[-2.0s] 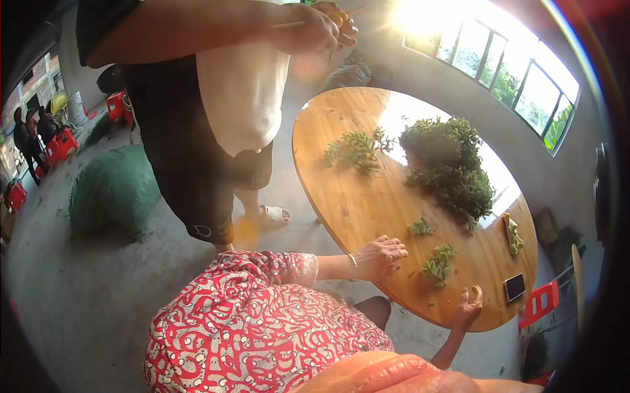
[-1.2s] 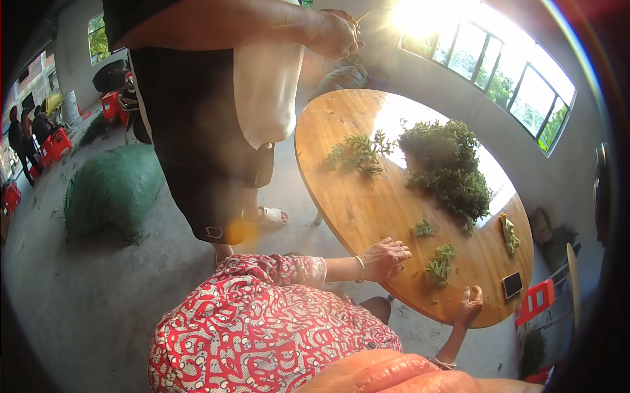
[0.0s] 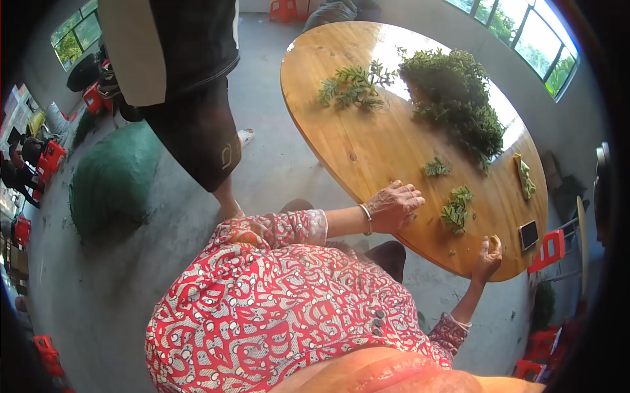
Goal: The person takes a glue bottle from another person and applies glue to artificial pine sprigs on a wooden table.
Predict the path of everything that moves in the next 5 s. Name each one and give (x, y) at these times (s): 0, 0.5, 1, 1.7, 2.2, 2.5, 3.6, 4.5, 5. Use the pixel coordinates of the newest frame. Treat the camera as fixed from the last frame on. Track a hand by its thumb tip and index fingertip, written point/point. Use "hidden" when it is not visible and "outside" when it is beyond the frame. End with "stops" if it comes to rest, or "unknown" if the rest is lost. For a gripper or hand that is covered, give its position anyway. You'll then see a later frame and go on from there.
left hand: (410, 217)/(421, 201) (411, 218)/(420, 201) (411, 217)/(421, 202) (411, 217)/(420, 201) (415, 214)/(423, 201) (412, 215)/(422, 203) (407, 220)/(417, 208) (401, 228)/(412, 216) (399, 229)/(411, 219)

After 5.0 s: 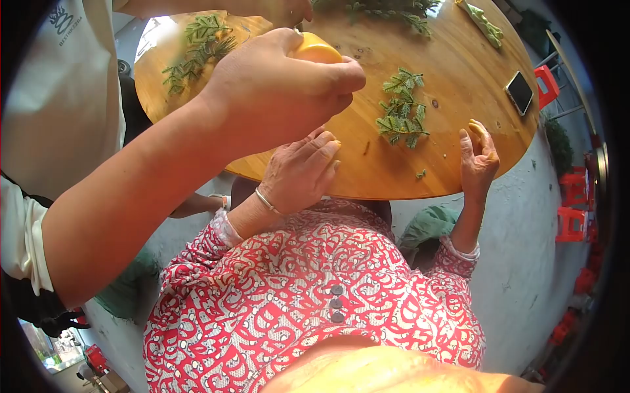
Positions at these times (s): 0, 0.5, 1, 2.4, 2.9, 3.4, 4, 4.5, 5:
left hand: (332, 162)/(338, 144) (331, 159)/(336, 140) (326, 154)/(331, 137) (277, 106)/(317, 107) (213, 148)/(240, 154) (325, 150)/(332, 132) (242, 128)/(262, 126) (199, 135)/(221, 139) (221, 115)/(251, 126)

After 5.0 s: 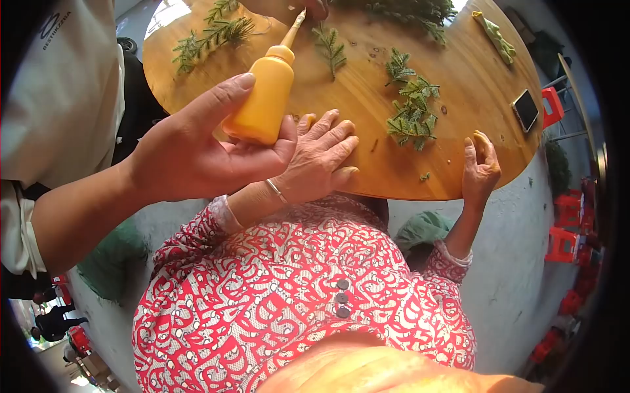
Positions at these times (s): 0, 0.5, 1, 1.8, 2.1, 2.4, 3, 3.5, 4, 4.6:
left hand: (241, 96)/(271, 110) (217, 107)/(240, 106) (349, 175)/(351, 143) unknown

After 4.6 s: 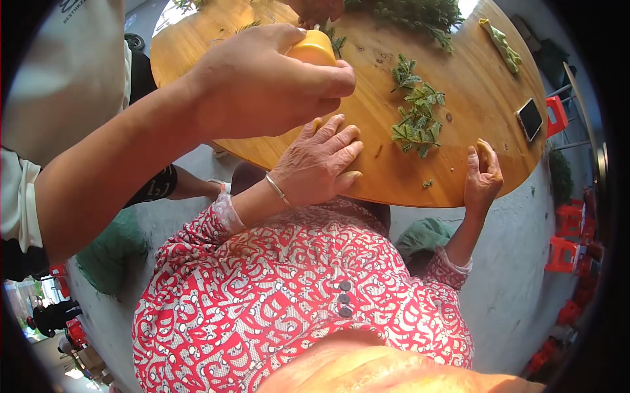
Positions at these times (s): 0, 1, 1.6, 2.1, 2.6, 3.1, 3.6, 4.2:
small bunch of artificial pine sprigs: (418, 112) (410, 113) (409, 106) (408, 138) (465, 235) hidden hidden hidden
left hand: (311, 83)/(322, 82) (338, 175)/(341, 152) (355, 173)/(358, 143) (344, 151)/(344, 121) (354, 180)/(356, 150) (323, 156)/(326, 137) (300, 142)/(309, 124) (331, 163)/(336, 138)
right hand: (471, 149)/(478, 143) (400, 130)/(403, 62) (392, 135)/(409, 93) (411, 158)/(420, 137) (465, 254)/(475, 243) (420, 276)/(432, 282) (451, 264)/(452, 270) (489, 199)/(496, 194)

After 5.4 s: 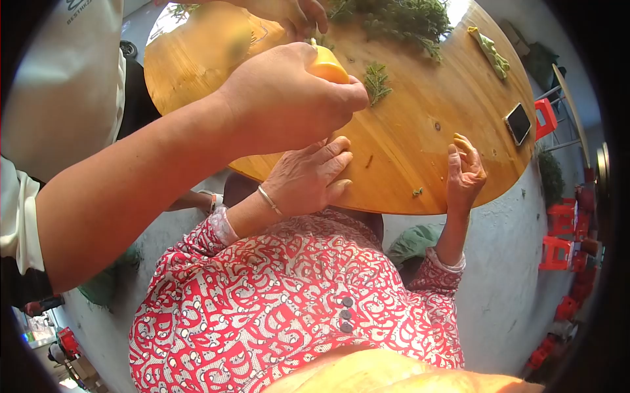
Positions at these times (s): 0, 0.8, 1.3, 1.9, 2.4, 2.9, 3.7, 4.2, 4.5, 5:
left hand: (327, 109)/(338, 104) (327, 73)/(351, 80) (316, 106)/(344, 109) (343, 185)/(346, 158) (344, 184)/(349, 157) (349, 185)/(352, 157) stops
right hand: (451, 147)/(455, 140) (447, 151)/(450, 146) (446, 150)/(449, 145) (446, 148)/(450, 144) (442, 147)/(446, 140) (437, 131)/(442, 124) (435, 133)/(439, 128) stops

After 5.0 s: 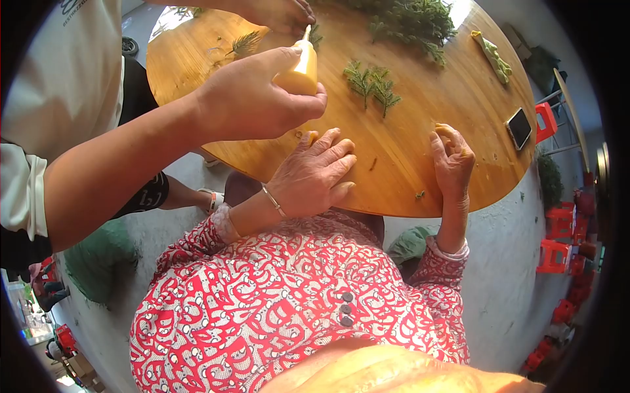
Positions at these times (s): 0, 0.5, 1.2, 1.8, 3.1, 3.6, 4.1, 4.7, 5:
left hand: (346, 186)/(351, 158) (346, 187)/(350, 159) (344, 186)/(349, 159) (293, 124)/(316, 119) (353, 175)/(357, 152) (355, 176)/(359, 151) (352, 180)/(356, 155) stops
right hand: (433, 135)/(437, 130) (432, 137)/(437, 131) (431, 137)/(436, 132) (431, 136)/(437, 131) (376, 76)/(388, 63) (434, 94)/(439, 91) (435, 96)/(439, 94) (429, 101)/(434, 96) (429, 101)/(434, 96)

